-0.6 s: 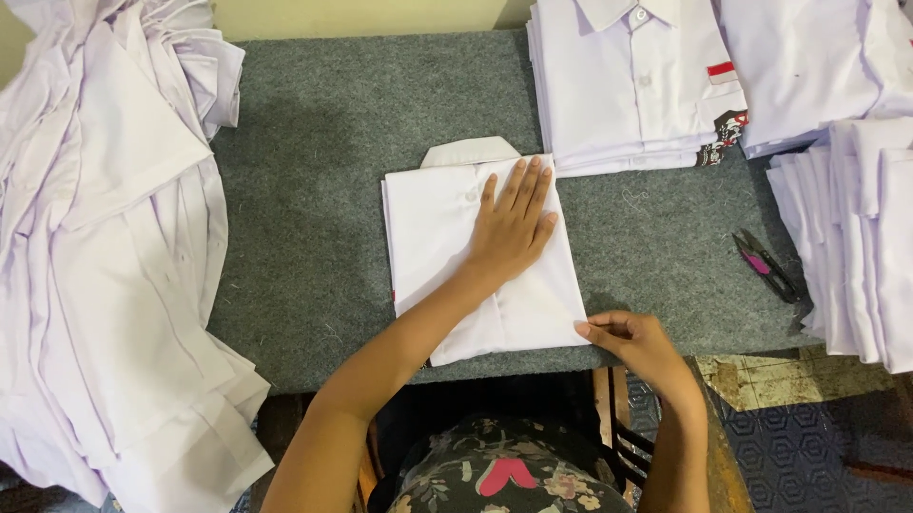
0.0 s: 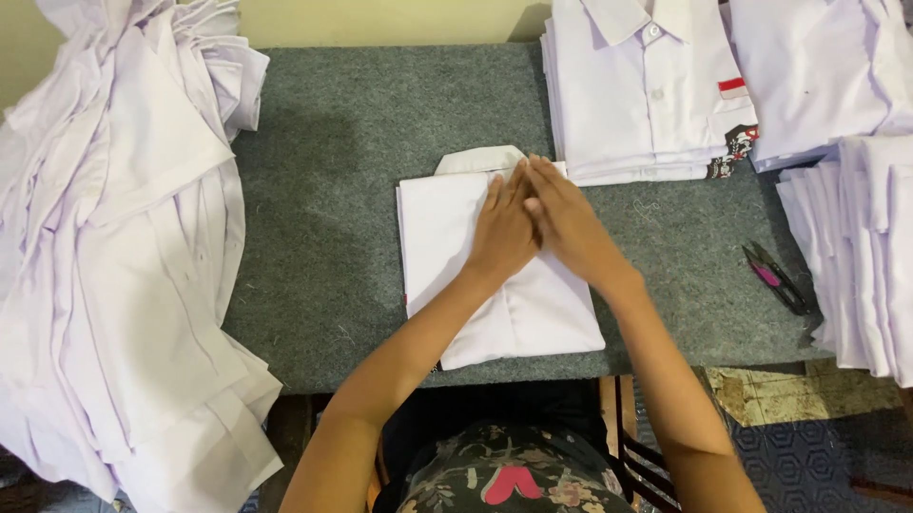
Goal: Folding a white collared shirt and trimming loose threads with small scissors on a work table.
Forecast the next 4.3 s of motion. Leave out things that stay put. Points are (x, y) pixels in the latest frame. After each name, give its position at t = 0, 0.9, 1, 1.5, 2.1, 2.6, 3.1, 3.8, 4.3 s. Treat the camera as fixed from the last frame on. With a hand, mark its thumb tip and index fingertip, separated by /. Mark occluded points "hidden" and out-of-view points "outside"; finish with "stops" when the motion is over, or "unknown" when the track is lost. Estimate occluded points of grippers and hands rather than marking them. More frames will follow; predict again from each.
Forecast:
left hand: (544, 217)/(543, 180) (420, 267)/(403, 256) (435, 288)/(406, 265) (414, 296)/(390, 268) (485, 320)/(481, 277) (491, 335)/(469, 283) (473, 254)/(476, 212) (448, 231)/(410, 195) (452, 235)/(420, 200)
right hand: (526, 203)/(522, 171) (572, 249)/(578, 252) (570, 277)/(582, 279) (561, 297)/(579, 300) (500, 318)/(496, 286) (514, 321)/(535, 272) (488, 255)/(481, 209) (490, 221)/(528, 177) (488, 238)/(514, 192)

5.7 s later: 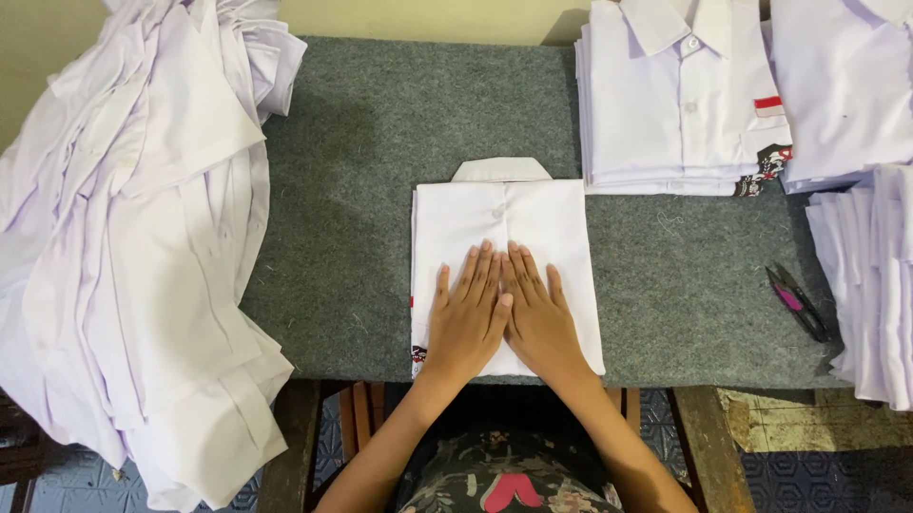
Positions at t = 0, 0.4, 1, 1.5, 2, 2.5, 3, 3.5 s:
left hand: (510, 297)/(499, 256) (504, 310)/(495, 267) (463, 305)/(456, 262) (486, 309)/(486, 269) (454, 282)/(443, 245) (492, 307)/(475, 260) (478, 267)/(467, 226) (492, 240)/(489, 202)
right hand: (503, 303)/(503, 257) (509, 309)/(506, 267) (547, 294)/(548, 256) (506, 313)/(502, 275) (562, 284)/(564, 247) (511, 297)/(515, 257) (524, 261)/(538, 221) (501, 240)/(507, 201)

